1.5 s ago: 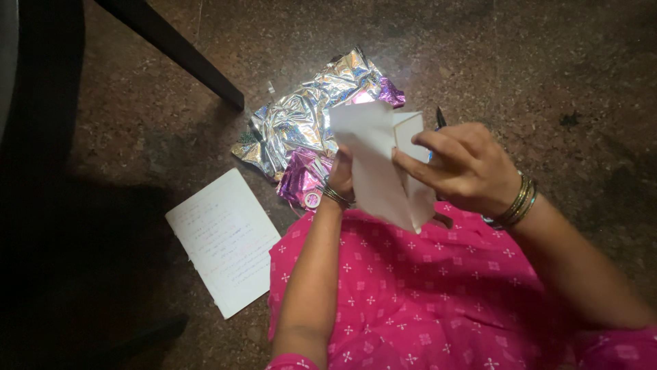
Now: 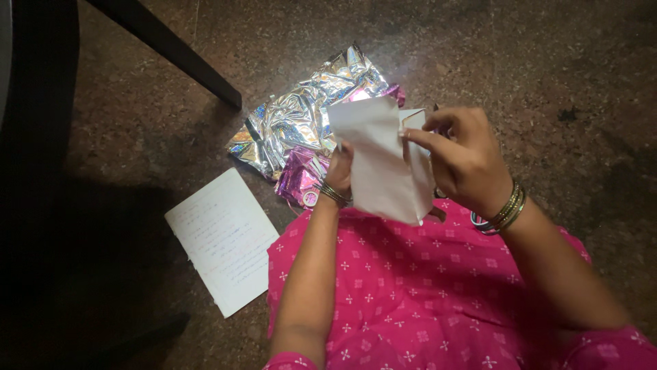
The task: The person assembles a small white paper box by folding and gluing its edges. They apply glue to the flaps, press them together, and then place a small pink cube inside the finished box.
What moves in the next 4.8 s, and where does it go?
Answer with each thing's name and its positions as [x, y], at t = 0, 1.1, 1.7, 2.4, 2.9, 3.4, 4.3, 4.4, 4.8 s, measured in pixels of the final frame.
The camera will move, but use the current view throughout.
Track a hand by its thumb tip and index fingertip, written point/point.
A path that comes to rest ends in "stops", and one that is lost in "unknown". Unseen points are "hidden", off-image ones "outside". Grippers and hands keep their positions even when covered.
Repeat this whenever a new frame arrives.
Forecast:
white paper-covered box: [388, 161] [363, 249] [344, 263] [338, 248] [333, 246] [340, 242] stops
left hand: [346, 143]/[369, 133] [334, 226]/[328, 196] [374, 268]/[337, 217] [332, 290]/[291, 248] [338, 287]/[297, 246] [341, 286]/[300, 245] stops
right hand: [436, 145]/[411, 135] [382, 189]/[381, 140] [370, 258]/[366, 181] [368, 228]/[383, 159] [350, 289]/[337, 274] [363, 298]/[347, 279] [379, 255]/[385, 207] [378, 253]/[383, 207] [376, 260]/[374, 221]

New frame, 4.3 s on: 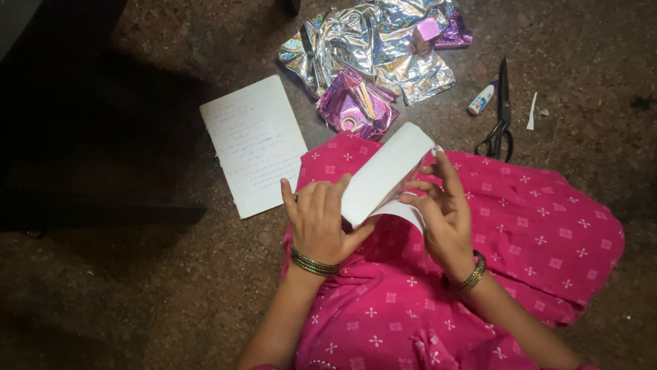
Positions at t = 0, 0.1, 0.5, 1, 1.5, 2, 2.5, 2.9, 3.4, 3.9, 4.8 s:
right hand: [419, 200]/[438, 152] [419, 198]/[437, 151] [415, 204]/[423, 164] [402, 224]/[400, 184] [392, 240]/[374, 210] [394, 236]/[372, 219] [399, 229]/[415, 197] [433, 174]/[460, 139] [434, 147]/[466, 122] [431, 139]/[453, 114] [407, 190]/[414, 186]

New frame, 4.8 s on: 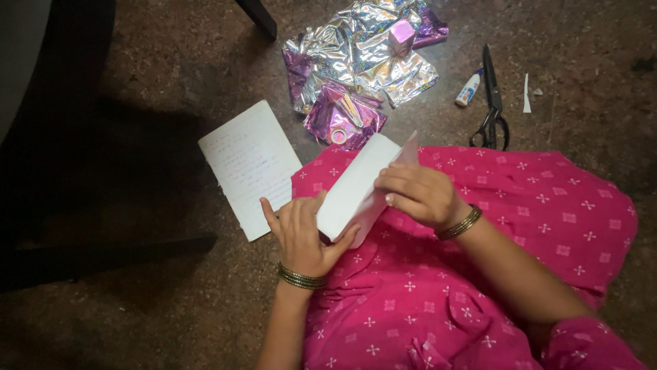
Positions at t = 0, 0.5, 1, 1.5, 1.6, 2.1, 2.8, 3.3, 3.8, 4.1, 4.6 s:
white paper-covered box: [362, 190] [361, 193] [365, 194] [362, 205] [364, 203] [354, 207] [341, 212] [343, 216] [346, 212] stops
left hand: [357, 228]/[320, 192] [356, 228]/[324, 193] [360, 231]/[327, 191] [337, 238]/[301, 183] [336, 226]/[297, 182] [369, 213]/[327, 177] [354, 210]/[325, 176] [356, 211]/[327, 179] [354, 209]/[323, 176] [340, 199]/[321, 169] [320, 193]/[319, 169]
right hand: [387, 198]/[391, 194] [398, 169]/[405, 164] [401, 174]/[408, 154] [392, 171]/[396, 119] [393, 169]/[404, 118] [380, 169]/[396, 134] [340, 188]/[332, 153] [367, 177]/[371, 143] [392, 174]/[404, 137] [398, 200]/[424, 158] [387, 194]/[414, 152]

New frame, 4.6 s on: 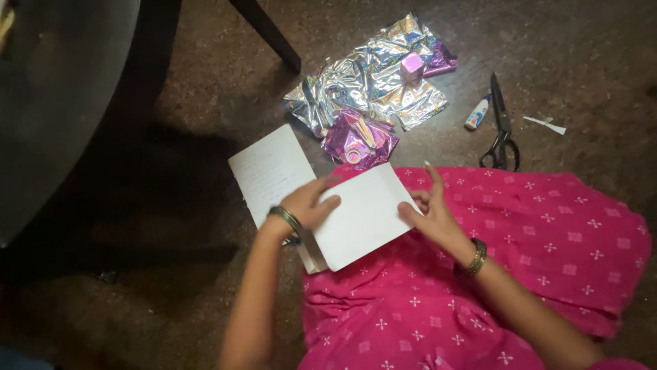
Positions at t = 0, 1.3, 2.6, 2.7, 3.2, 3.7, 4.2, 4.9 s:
white paper-covered box: [359, 217] [350, 222] [350, 238] [350, 238] [356, 232] stops
left hand: [337, 199]/[338, 178] [397, 287]/[406, 287] [372, 229]/[351, 198] [373, 228]/[355, 198] [373, 226]/[356, 196] [373, 227]/[364, 194] stops
right hand: [401, 205]/[429, 166] [387, 211]/[403, 166] [374, 208]/[369, 191] [374, 207]/[372, 189] [395, 201]/[406, 168] [387, 200]/[404, 169] [387, 196]/[403, 173] [398, 220]/[413, 195]

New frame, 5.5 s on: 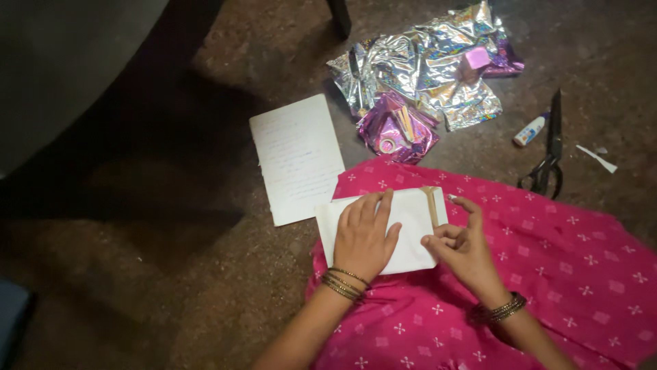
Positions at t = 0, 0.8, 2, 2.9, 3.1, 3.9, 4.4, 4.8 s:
white paper-covered box: [382, 232] [389, 236] [379, 239] [387, 206] [404, 195] [366, 185] [362, 190] [357, 192]
left hand: [399, 226]/[388, 191] [386, 220]/[377, 192] [352, 217]/[323, 187] [368, 241]/[323, 192] [388, 243]/[377, 219] [393, 234]/[405, 231] [407, 241]/[415, 229] [411, 242]/[418, 223]
right hand: [428, 241]/[453, 203] [426, 227]/[446, 188] [398, 209]/[404, 187] [509, 219]/[563, 170] [511, 274]/[602, 243] [431, 290]/[441, 250] [437, 274]/[443, 243] [423, 275]/[438, 238]

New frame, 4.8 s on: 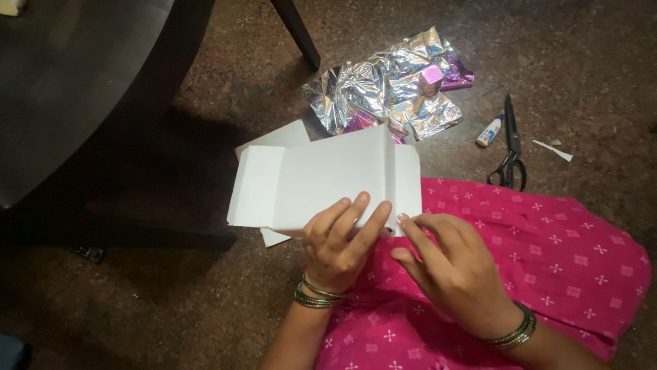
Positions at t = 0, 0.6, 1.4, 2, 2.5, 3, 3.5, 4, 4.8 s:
white paper-covered box: [330, 185] [328, 184] [348, 194] [354, 199] [355, 204] [355, 206] [356, 210] [354, 209] [361, 213]
left hand: [384, 227]/[387, 207] [374, 218]/[378, 194] [380, 238]/[386, 192] [382, 241]/[381, 187] [384, 249]/[383, 187] [384, 251]/[385, 188] [383, 250]/[384, 189] [385, 248]/[388, 191] [392, 262]/[401, 213]
right hand: [396, 254]/[404, 216] [419, 254]/[427, 226] [408, 232]/[429, 222] [416, 244]/[402, 237] [421, 239]/[410, 230] [425, 241]/[413, 229] [421, 239]/[408, 238] [421, 241]/[408, 231] [410, 249]/[422, 222]

